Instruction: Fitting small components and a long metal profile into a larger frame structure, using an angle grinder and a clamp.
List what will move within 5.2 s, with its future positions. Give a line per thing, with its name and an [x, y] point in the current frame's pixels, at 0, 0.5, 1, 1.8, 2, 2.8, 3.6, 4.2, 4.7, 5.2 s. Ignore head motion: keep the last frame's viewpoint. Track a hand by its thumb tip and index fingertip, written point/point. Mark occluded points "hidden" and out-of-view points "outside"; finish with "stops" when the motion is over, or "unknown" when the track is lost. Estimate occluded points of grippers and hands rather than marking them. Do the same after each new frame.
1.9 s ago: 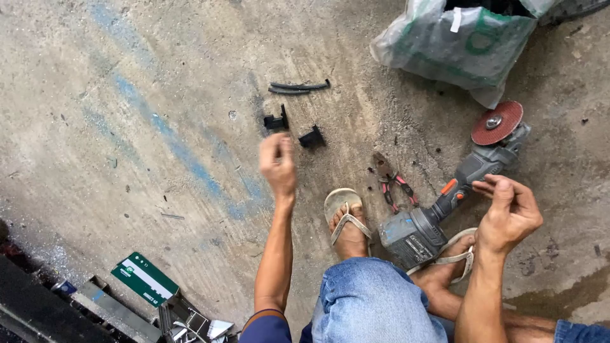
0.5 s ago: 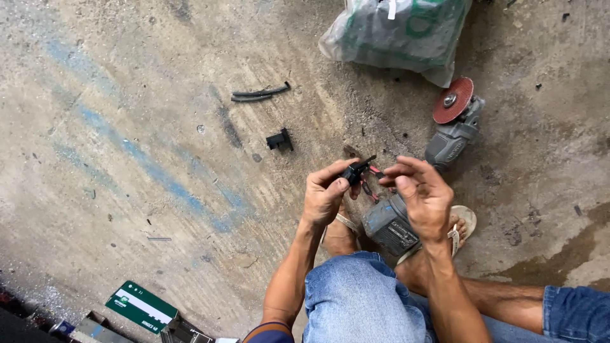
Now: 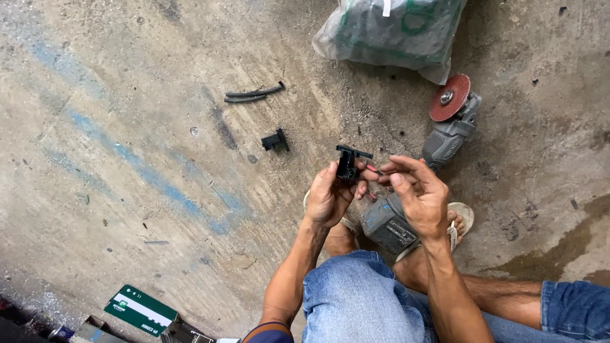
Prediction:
black plastic bracket: [350, 162] [368, 164] [380, 164] [369, 160] [367, 153] [325, 115] [338, 114] stops
grey cordless angle grinder with red disc: [428, 166] [428, 166] [428, 166] [428, 166] [428, 166] [427, 167] [402, 186] stops
left hand: [334, 163]/[363, 164] [352, 166]/[375, 167] [352, 162]/[374, 169] [360, 171]/[365, 139] [372, 171]/[357, 134] [321, 121]/[318, 110] [340, 124]/[330, 106] stops
right hand: [394, 175]/[392, 159] [380, 165]/[375, 152] [397, 151]/[394, 147] [382, 164]/[376, 176] [380, 165]/[371, 173] [410, 162]/[427, 160] [386, 190]/[405, 167] stops

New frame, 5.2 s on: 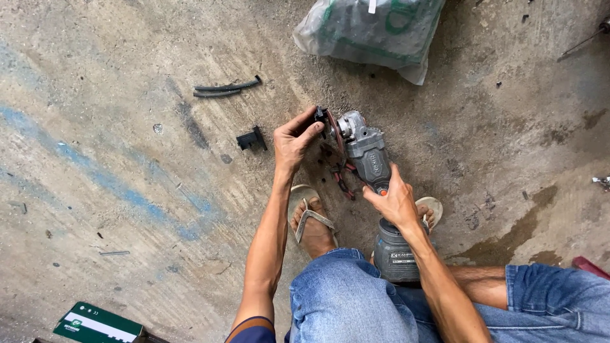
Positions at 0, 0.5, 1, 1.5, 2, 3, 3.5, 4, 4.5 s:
black plastic bracket: [320, 114] [321, 115] [321, 114] [321, 115] [321, 116] [319, 115] [319, 115] [310, 119] [296, 145]
grey cordless angle grinder with red disc: [379, 184] [380, 184] [379, 182] [378, 181] [378, 179] [377, 179] [376, 181] [377, 188] [398, 186]
left hand: [323, 124]/[312, 106] [323, 124]/[313, 106] [324, 124]/[314, 107] [323, 124]/[313, 107] [322, 124]/[313, 107] [321, 124]/[312, 108] [320, 124]/[310, 108] [306, 124]/[300, 111] [282, 148]/[297, 129]
right hand: [363, 189]/[382, 167] [364, 189]/[381, 168] [363, 187]/[380, 167] [362, 187]/[379, 167] [361, 185]/[379, 166] [360, 186]/[378, 164] [359, 186]/[378, 165] [358, 195]/[377, 173] [377, 190]/[388, 191]

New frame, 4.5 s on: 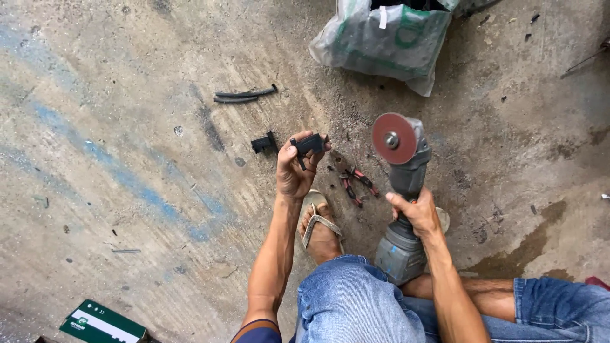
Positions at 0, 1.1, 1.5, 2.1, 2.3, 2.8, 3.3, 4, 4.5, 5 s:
black plastic bracket: [309, 147] [313, 156] [364, 160] [406, 172] [406, 176] [413, 173] [402, 183] [406, 199] [406, 202] [402, 196]
grey cordless angle grinder with red disc: [406, 191] [420, 177] [421, 174] [426, 169] stops
left hand: [295, 148]/[309, 132] [318, 156]/[312, 139] [356, 154]/[348, 148] [379, 170]/[381, 152] [388, 172]/[390, 168] [380, 169]/[385, 157] [380, 182]/[375, 185] [389, 201]/[386, 200] [349, 174]/[350, 190] [393, 206]/[390, 197]
right hand: [385, 195]/[396, 196] [414, 161]/[410, 180] [428, 164]/[458, 156] [398, 170]/[394, 159] [394, 174]/[393, 163] [411, 164]/[404, 160] [394, 182]/[392, 174] [397, 195]/[393, 199] [397, 195]/[392, 195] [396, 190]/[389, 191]

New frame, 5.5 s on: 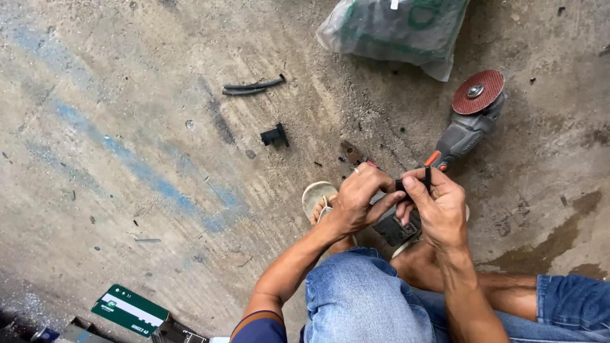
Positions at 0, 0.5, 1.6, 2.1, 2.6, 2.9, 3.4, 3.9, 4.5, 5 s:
black plastic bracket: [413, 182] [398, 175] [413, 181] [392, 176] [388, 187] [387, 189] [385, 178] [389, 196] [389, 210] [389, 210]
left hand: [400, 190]/[393, 190] [383, 172]/[382, 160] [404, 185]/[407, 166] [388, 184]/[396, 161] [395, 197]/[407, 163] [395, 201]/[407, 170] [391, 185]/[398, 165] [395, 202]/[405, 181] [390, 218]/[395, 204] [374, 202]/[383, 199]
right hand: [408, 179]/[403, 178] [390, 185]/[394, 154] [396, 189]/[413, 177] [400, 201]/[411, 161] [396, 192]/[395, 186] [394, 194]/[395, 191] [405, 180]/[419, 215] [400, 200]/[401, 208] [392, 213]/[393, 209] [403, 224]/[397, 208]

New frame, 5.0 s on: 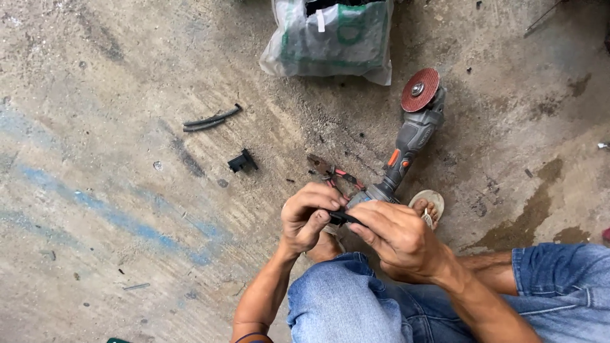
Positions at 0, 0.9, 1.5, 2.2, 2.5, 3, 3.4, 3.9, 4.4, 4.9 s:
black plastic bracket: [341, 217] [349, 212] [350, 214] [353, 217] [354, 207] [347, 223] [345, 213] [287, 164] [266, 170] [266, 170]
black plastic bracket: [242, 161] [242, 161] [242, 161] [242, 161] [242, 161] [242, 161] [242, 161] [242, 161] [248, 178] [314, 195]
left hand: [326, 212]/[336, 207] [343, 224]/[336, 210] [342, 226]/[334, 219] [352, 232]/[343, 224] [347, 218]/[343, 210] [337, 225]/[340, 217] [351, 221]/[348, 197] [294, 164]/[286, 156] [260, 178]/[253, 166] [325, 216]/[309, 181]
right hand: [355, 228]/[348, 214] [361, 226]/[357, 212] [369, 217]/[359, 201] [361, 212]/[355, 204] [373, 213]/[364, 204] [362, 231]/[361, 223] [362, 222]/[357, 209] [354, 180]/[351, 163] [324, 189]/[319, 176] [319, 197]/[310, 188]

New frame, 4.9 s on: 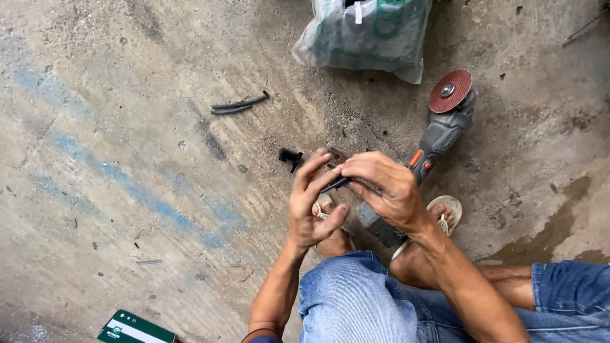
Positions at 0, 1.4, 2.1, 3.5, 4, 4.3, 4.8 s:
black plastic bracket: [341, 181] [369, 198] [369, 201] [386, 207] [377, 211] [418, 158] [437, 166]
left hand: [350, 204]/[337, 167] [347, 199]/[348, 195] [361, 209]/[360, 190] [374, 219]/[381, 201] [360, 223]/[367, 213] [270, 151]/[262, 129] [284, 154]/[298, 140]
right hand: [346, 184]/[338, 174] [363, 203]/[357, 195] [370, 211]/[370, 195] [384, 218]/[387, 206] [380, 219]/[377, 206] [411, 159]/[413, 146] [434, 144]/[426, 150]

